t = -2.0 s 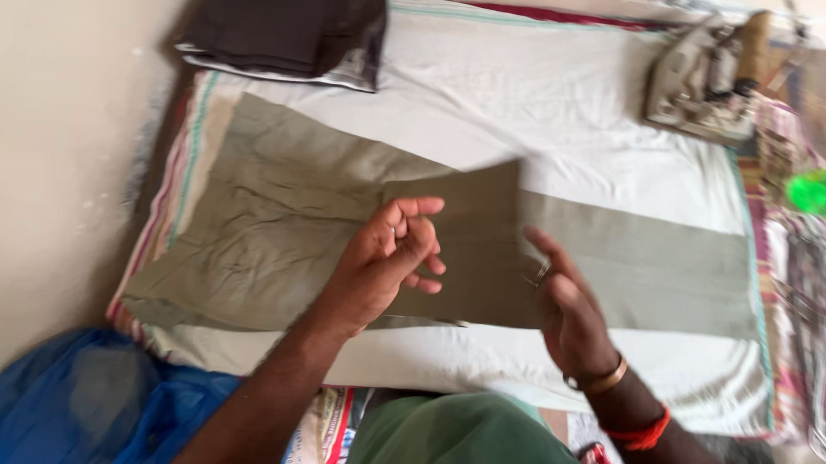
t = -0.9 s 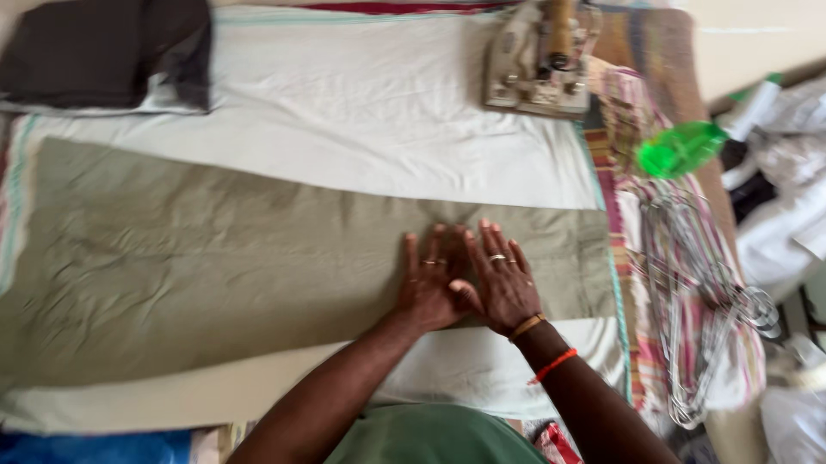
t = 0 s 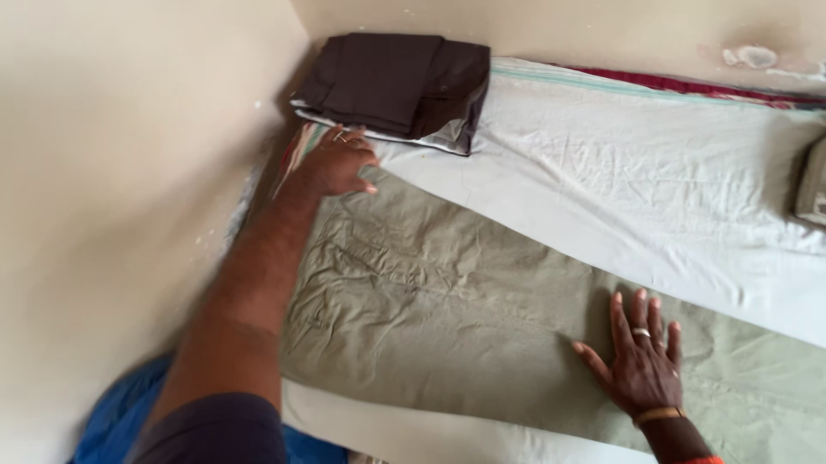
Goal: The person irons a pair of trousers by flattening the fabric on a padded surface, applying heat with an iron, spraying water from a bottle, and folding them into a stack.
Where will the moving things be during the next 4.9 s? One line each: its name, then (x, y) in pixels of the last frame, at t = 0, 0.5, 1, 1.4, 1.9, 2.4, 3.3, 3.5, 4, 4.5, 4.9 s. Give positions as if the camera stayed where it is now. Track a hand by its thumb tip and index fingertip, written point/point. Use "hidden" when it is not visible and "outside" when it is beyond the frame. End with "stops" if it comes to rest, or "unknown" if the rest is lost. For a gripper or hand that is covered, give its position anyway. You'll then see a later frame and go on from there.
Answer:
olive green trousers: (529, 329) (515, 326) (451, 302) stops
green spray bottle: outside outside outside outside outside outside outside outside (561, 429) (431, 291) (411, 253)
left hand: (370, 187)/(372, 160) (351, 175)/(332, 153) (448, 232)/(461, 207) (576, 340)/(597, 290) (646, 420)/(657, 357) outside (480, 434)/(474, 380) (459, 449)/(460, 395) (372, 407)/(366, 361) (361, 404)/(356, 366) (357, 397)/(351, 362)
right hand: (585, 350)/(626, 297) (573, 333)/(620, 285) (573, 337)/(628, 291) (688, 374)/(766, 334) outside outside outside (739, 449)/(719, 463) (505, 371)/(511, 369) (344, 255)/(370, 266) (334, 208)/(355, 209)

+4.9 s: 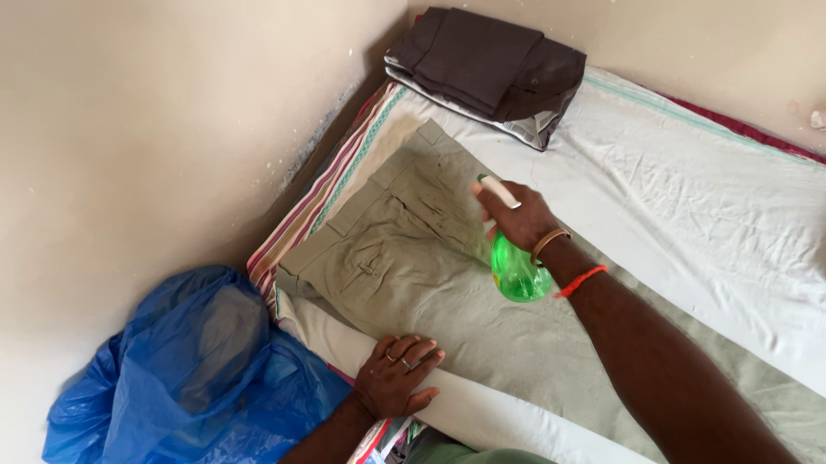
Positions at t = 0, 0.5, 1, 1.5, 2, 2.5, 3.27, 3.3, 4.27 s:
green spray bottle: (518, 258) (474, 341) (565, 435) outside outside outside outside outside hidden
left hand: (434, 391)/(437, 353) (436, 392)/(435, 362) (440, 398)/(439, 373) (459, 405)/(460, 384) (559, 377)/(557, 341) outside/(786, 419) (679, 363)/(678, 327) (664, 346)/(661, 308) (633, 309)/(638, 259)
right hand: (471, 192)/(477, 199) (407, 297)/(427, 304) (509, 375)/(519, 381) outside outside outside outside outside unknown

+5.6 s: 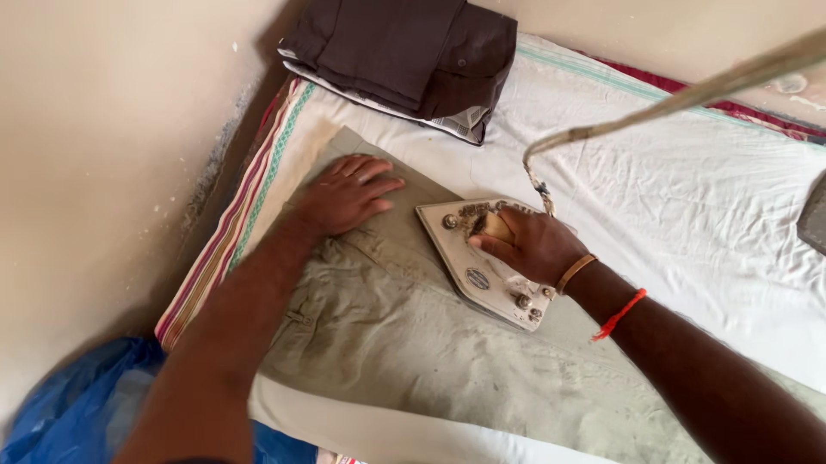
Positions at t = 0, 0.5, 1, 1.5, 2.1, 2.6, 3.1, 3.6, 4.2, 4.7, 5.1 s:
olive green trousers: (484, 322) (484, 322) (484, 322) (484, 322) (484, 322) (484, 322) (490, 318) (494, 329) (484, 324) (495, 320) (508, 319)
metal iron with wooden handle: (494, 258) (593, 325) (474, 248) (435, 222) (469, 239) (497, 248) (588, 315) (649, 370) (436, 230) (419, 220) (410, 217)
left hand: (395, 200)/(402, 181) (382, 210)/(391, 175) (361, 225)/(337, 247) (361, 244)/(352, 265) (372, 260)/(354, 254) (390, 228)/(403, 215) (417, 170)/(410, 161) (418, 183)/(406, 157) (403, 153)/(388, 133) (354, 231)/(346, 255) (356, 239)/(353, 259)
right hand: (477, 248)/(503, 243) (577, 341)/(589, 330) (459, 253)/(469, 241) (408, 212)/(445, 206) (432, 223)/(470, 222) (466, 235)/(499, 242) (570, 313)/(578, 311) (633, 390)/(647, 379) (413, 238)/(440, 230) (392, 215)/(418, 208) (380, 212)/(412, 202)

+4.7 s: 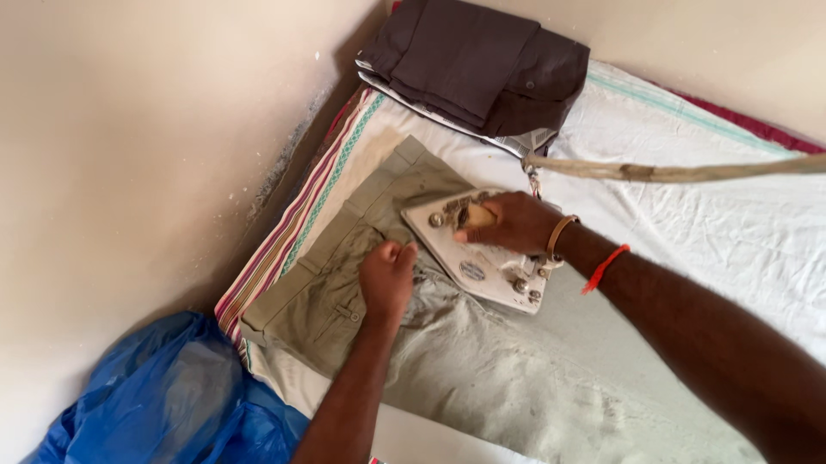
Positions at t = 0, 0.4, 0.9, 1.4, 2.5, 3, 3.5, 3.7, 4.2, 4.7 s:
olive green trousers: (542, 354) (555, 356) (569, 359) (569, 359) (569, 359) (539, 342) (537, 344) (533, 341) (532, 342) (549, 367)
metal iron with wooden handle: (484, 245) (475, 241) (477, 229) (497, 247) (482, 246) (487, 229) (480, 226) (477, 242) (447, 224) (468, 240)
left hand: (415, 246)/(403, 268) (415, 254)/(409, 273) (439, 291)/(432, 283) (441, 301)/(443, 293) (394, 191)/(370, 172) (407, 157)/(397, 166) (397, 168)/(381, 177) (393, 169)/(379, 182) (392, 159)/(381, 168) (507, 252)/(489, 216)
right hand: (458, 237)/(481, 233) (447, 232)/(475, 226) (446, 217)/(479, 219) (466, 233)/(503, 236) (454, 243)/(483, 241) (456, 202)/(489, 218) (454, 208)/(481, 218) (452, 240)/(483, 238) (414, 225)/(448, 214) (543, 333)/(576, 296)

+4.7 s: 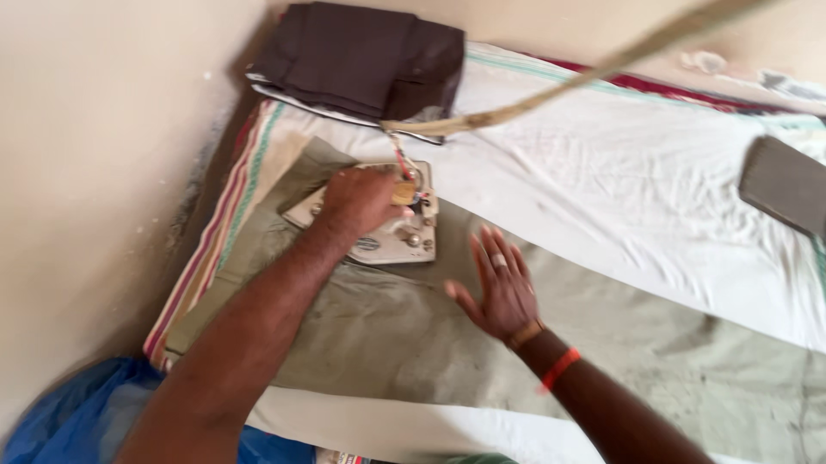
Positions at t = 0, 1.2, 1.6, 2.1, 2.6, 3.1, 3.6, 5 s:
metal iron with wooden handle: (372, 217) (687, 365) (743, 371) (803, 381) (716, 397) (576, 385) (567, 384) outside
left hand: (410, 219)/(386, 190) (744, 407)/(700, 358) (803, 419)/(766, 372) (759, 347)/(766, 332) (569, 346)/(544, 296) (485, 357)/(464, 304) (599, 427)/(552, 385) outside
right hand: (461, 285)/(481, 244) (762, 379)/(817, 342) outside (801, 364)/(811, 337) (689, 416)/(706, 396) (560, 390)/(559, 361) (690, 389)/(745, 351) outside

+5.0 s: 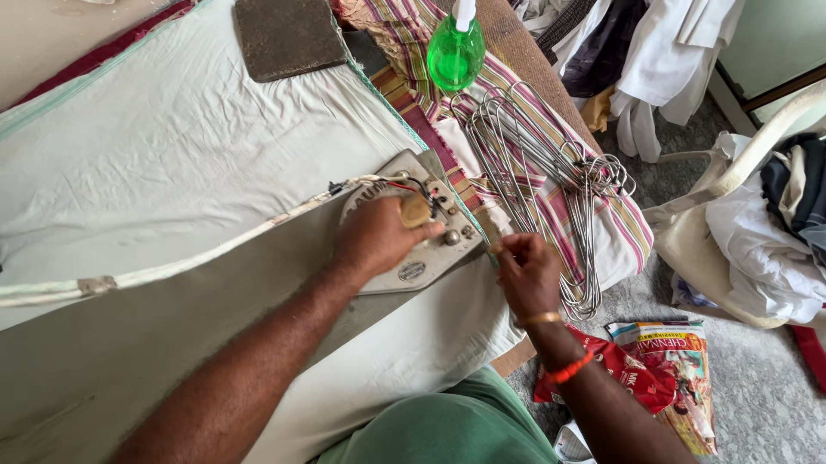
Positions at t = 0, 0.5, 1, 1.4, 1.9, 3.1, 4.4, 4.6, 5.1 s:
olive green trousers: (168, 361) (168, 361) (168, 361) (168, 361) (168, 361) (168, 361) (168, 361) (155, 369) (130, 383)
metal iron with wooden handle: (407, 226) (407, 237) (391, 220) (401, 222) (378, 233) outside outside outside outside
left hand: (442, 231)/(409, 222) (447, 243)/(416, 222) (285, 298)/(231, 268) (278, 304)/(225, 273) (296, 320)/(234, 282) outside outside outside outside
right hand: (498, 244)/(506, 244) (433, 237)/(437, 212) (362, 218)/(377, 201) (375, 198)/(411, 200) (363, 225)/(374, 222) outside outside outside outside

